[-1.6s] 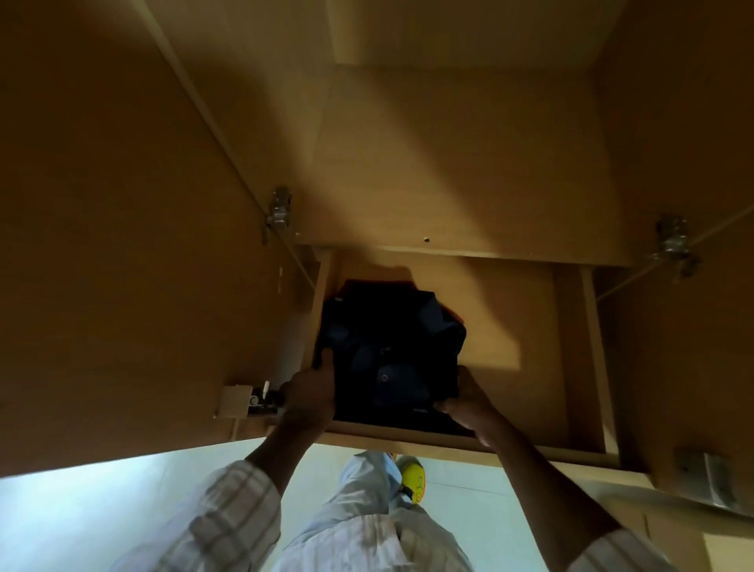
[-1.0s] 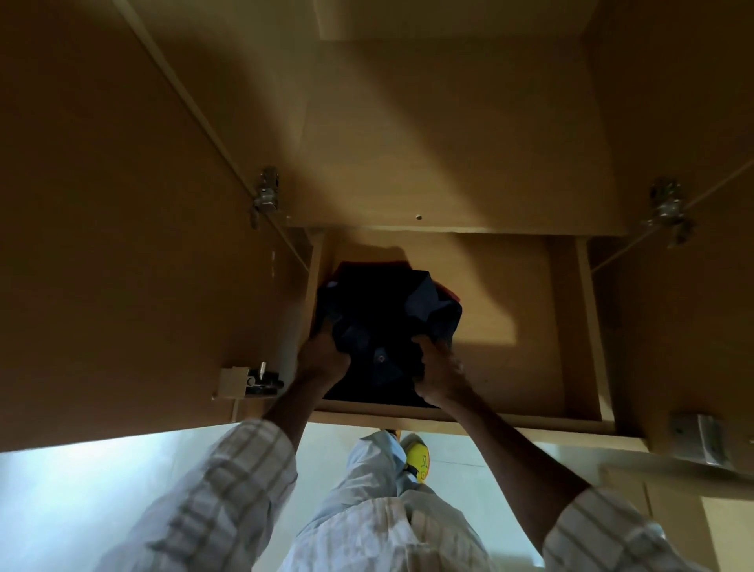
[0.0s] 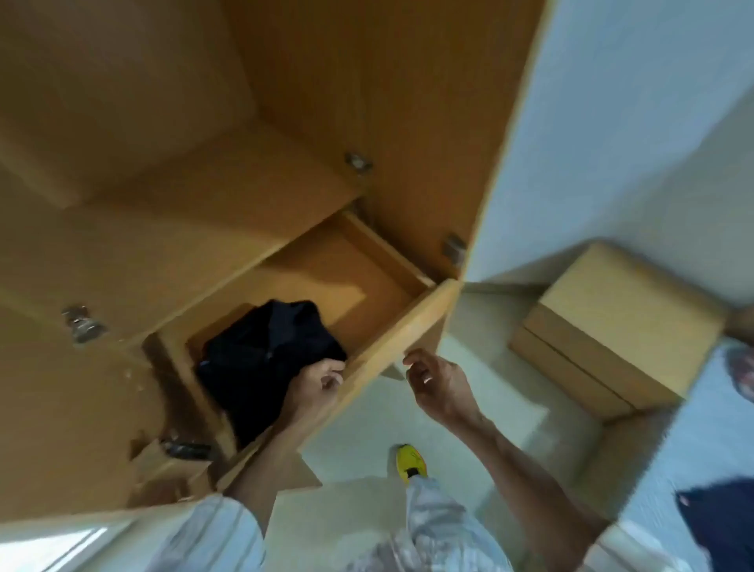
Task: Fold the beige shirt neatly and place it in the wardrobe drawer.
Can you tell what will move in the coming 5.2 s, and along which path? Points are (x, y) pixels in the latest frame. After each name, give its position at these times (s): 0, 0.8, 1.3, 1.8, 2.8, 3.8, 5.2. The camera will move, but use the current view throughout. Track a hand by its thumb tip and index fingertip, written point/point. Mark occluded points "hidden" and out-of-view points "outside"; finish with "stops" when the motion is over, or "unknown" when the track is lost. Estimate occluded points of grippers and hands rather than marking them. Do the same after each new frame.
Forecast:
left hand: (334, 376)/(346, 368) outside outside outside outside outside outside
right hand: (414, 372)/(405, 365) outside outside outside outside outside outside

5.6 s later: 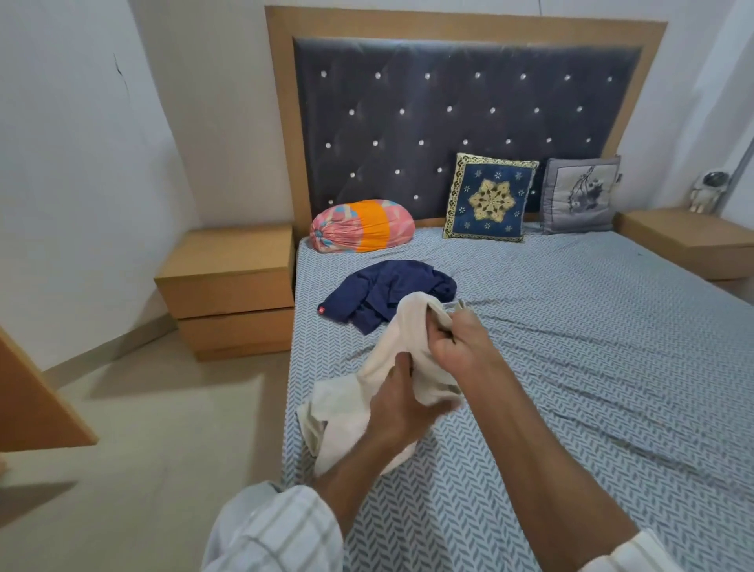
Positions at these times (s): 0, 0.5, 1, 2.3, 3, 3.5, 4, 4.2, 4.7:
beige camouflage T-shirt: (377, 383) (402, 397) (415, 364) (444, 340) (422, 352) (414, 409) (413, 197) (420, 169) (421, 350)
left hand: (459, 394)/(421, 372) (381, 316)/(387, 317) (378, 282)/(376, 300) (350, 227)/(361, 242) (330, 243)/(343, 250) (329, 349)/(327, 357) (341, 107)/(346, 96) (325, 128)/(334, 103) (329, 408)/(346, 392)
right hand: (436, 308)/(445, 299) (415, 354)/(421, 359) (463, 289)/(447, 291) (558, 224)/(546, 254) (519, 265)/(517, 282) (513, 381)/(522, 391) (521, 138)/(516, 116) (534, 157)/(530, 125) (554, 424)/(529, 410)

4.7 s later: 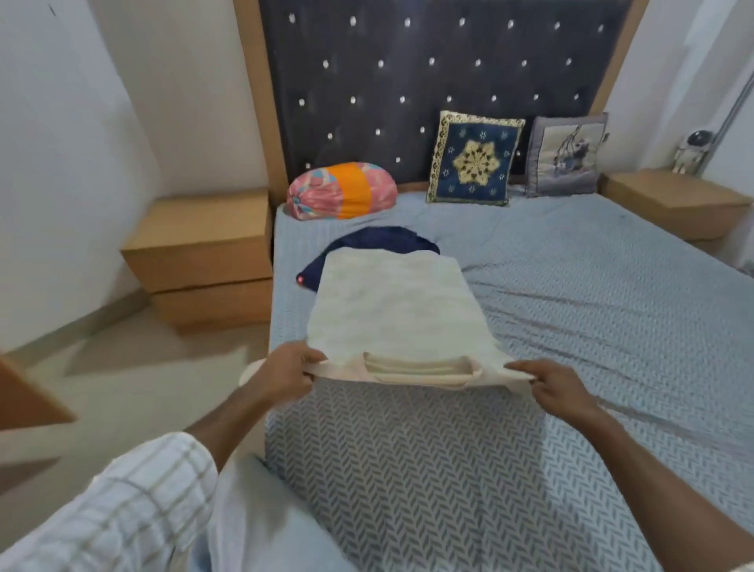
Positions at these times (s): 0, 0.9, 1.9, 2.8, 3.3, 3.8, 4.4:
beige camouflage T-shirt: (401, 316) (410, 401) (406, 395) (406, 393) (435, 354) (431, 362) (401, 399)
left hand: (307, 377)/(324, 361) (383, 548)/(386, 517) (510, 556)/(509, 547) (531, 468)/(529, 463) (540, 410)/(535, 397) (552, 407)/(552, 384) (488, 531)/(501, 492)
right hand: (532, 385)/(509, 372) (489, 526)/(483, 504) (567, 488)/(566, 481) (595, 454)/(595, 453) (593, 454)/(594, 451) (597, 455)/(602, 457) (577, 455)/(604, 441)

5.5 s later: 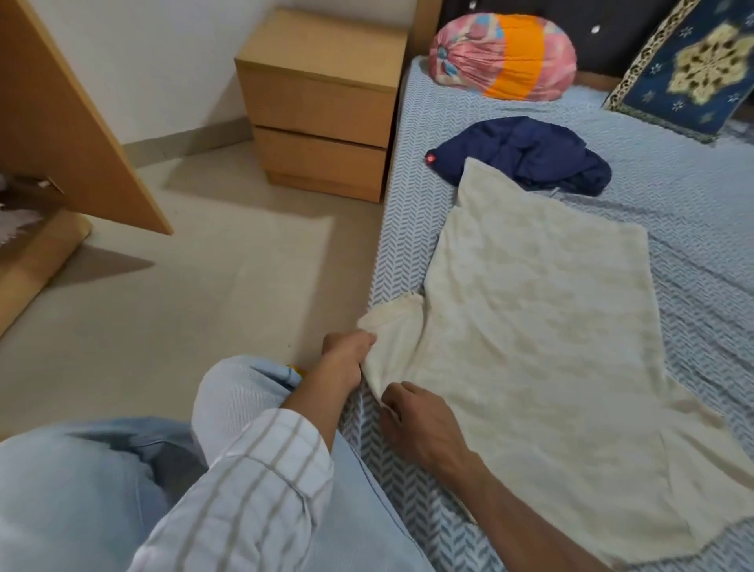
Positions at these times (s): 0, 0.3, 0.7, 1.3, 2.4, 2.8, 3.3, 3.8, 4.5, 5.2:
beige camouflage T-shirt: (544, 360) (540, 356) (543, 344) (538, 330) (569, 356) (579, 367) (574, 367) (569, 340) (575, 333) (580, 343)
left hand: (379, 340)/(368, 344) (343, 338)/(348, 333) (359, 335)/(354, 332) (345, 323)/(342, 320) (491, 456)/(499, 394) (463, 474)/(490, 416) (484, 409)/(478, 393) (488, 241)/(477, 239) (491, 146)/(472, 140) (560, 188)/(543, 205)
right hand: (383, 410)/(393, 412) (377, 409)/(382, 410) (405, 301)/(401, 297) (400, 293)/(392, 295) (538, 388)/(552, 400) (571, 379)/(577, 388) (527, 327)/(532, 325) (520, 318)/(524, 328) (522, 323)/(529, 331) (521, 328)/(529, 337)

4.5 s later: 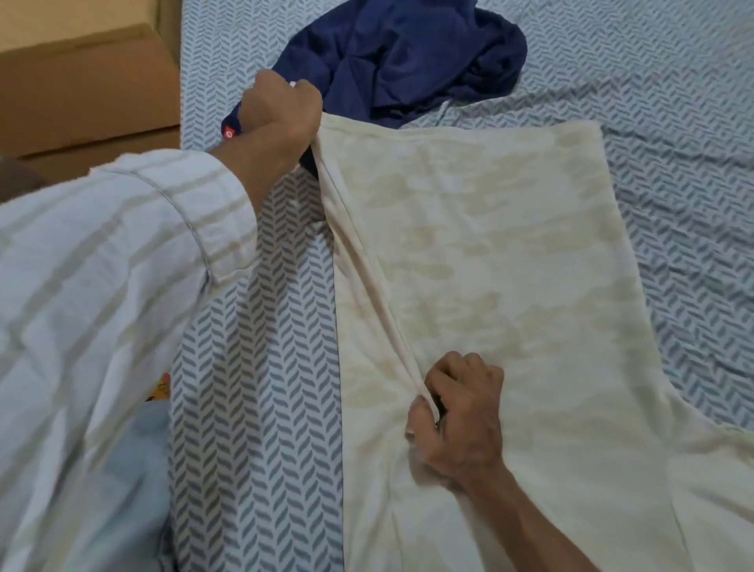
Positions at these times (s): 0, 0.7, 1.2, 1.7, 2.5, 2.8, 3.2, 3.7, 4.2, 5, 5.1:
beige camouflage T-shirt: (507, 383) (521, 391) (518, 464) (513, 546) (521, 541) (517, 527) (526, 515) (514, 450) (474, 475) (469, 464) (466, 458)
left hand: (289, 83)/(262, 81) (438, 109)/(426, 143) (358, 424)/(340, 428) outside outside outside outside (466, 523)/(475, 477) (443, 465)/(458, 465) (490, 443)/(471, 436) (487, 440)/(470, 436)
right hand: (418, 395)/(433, 401) (421, 402)/(437, 409) (416, 395)/(443, 407) (443, 523)/(473, 519) (508, 555)/(533, 515) (529, 550)/(557, 493) (475, 506)/(473, 451) (708, 462)/(719, 424) (496, 471)/(499, 448) (538, 408)/(516, 405) (552, 327)/(536, 321)

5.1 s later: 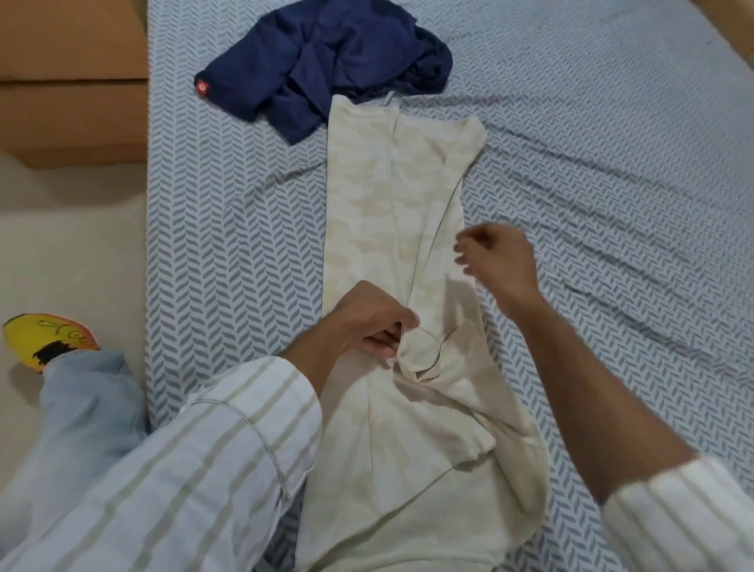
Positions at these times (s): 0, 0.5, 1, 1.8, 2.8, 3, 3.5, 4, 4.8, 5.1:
beige camouflage T-shirt: (403, 342) (404, 322) (398, 319) (398, 316) (394, 306) (404, 321) (403, 353) (401, 366) (408, 368) (409, 368)
left hand: (419, 325)/(406, 328) (406, 322)/(400, 329) (399, 318)/(392, 324) (399, 316)/(392, 327) (398, 314)/(391, 327) (398, 319)/(394, 331) (361, 355)/(355, 360) (366, 476)/(357, 445) (333, 482)/(331, 450) (324, 488)/(327, 455)
right hand: (464, 246)/(454, 241) (470, 119)/(472, 123) (400, 118)/(396, 137) (404, 128)/(400, 120) (410, 230)/(416, 213) (438, 348)/(448, 328) (444, 369)/(470, 372) (433, 504)/(429, 447) (530, 517)/(511, 483) (508, 523)/(500, 499)

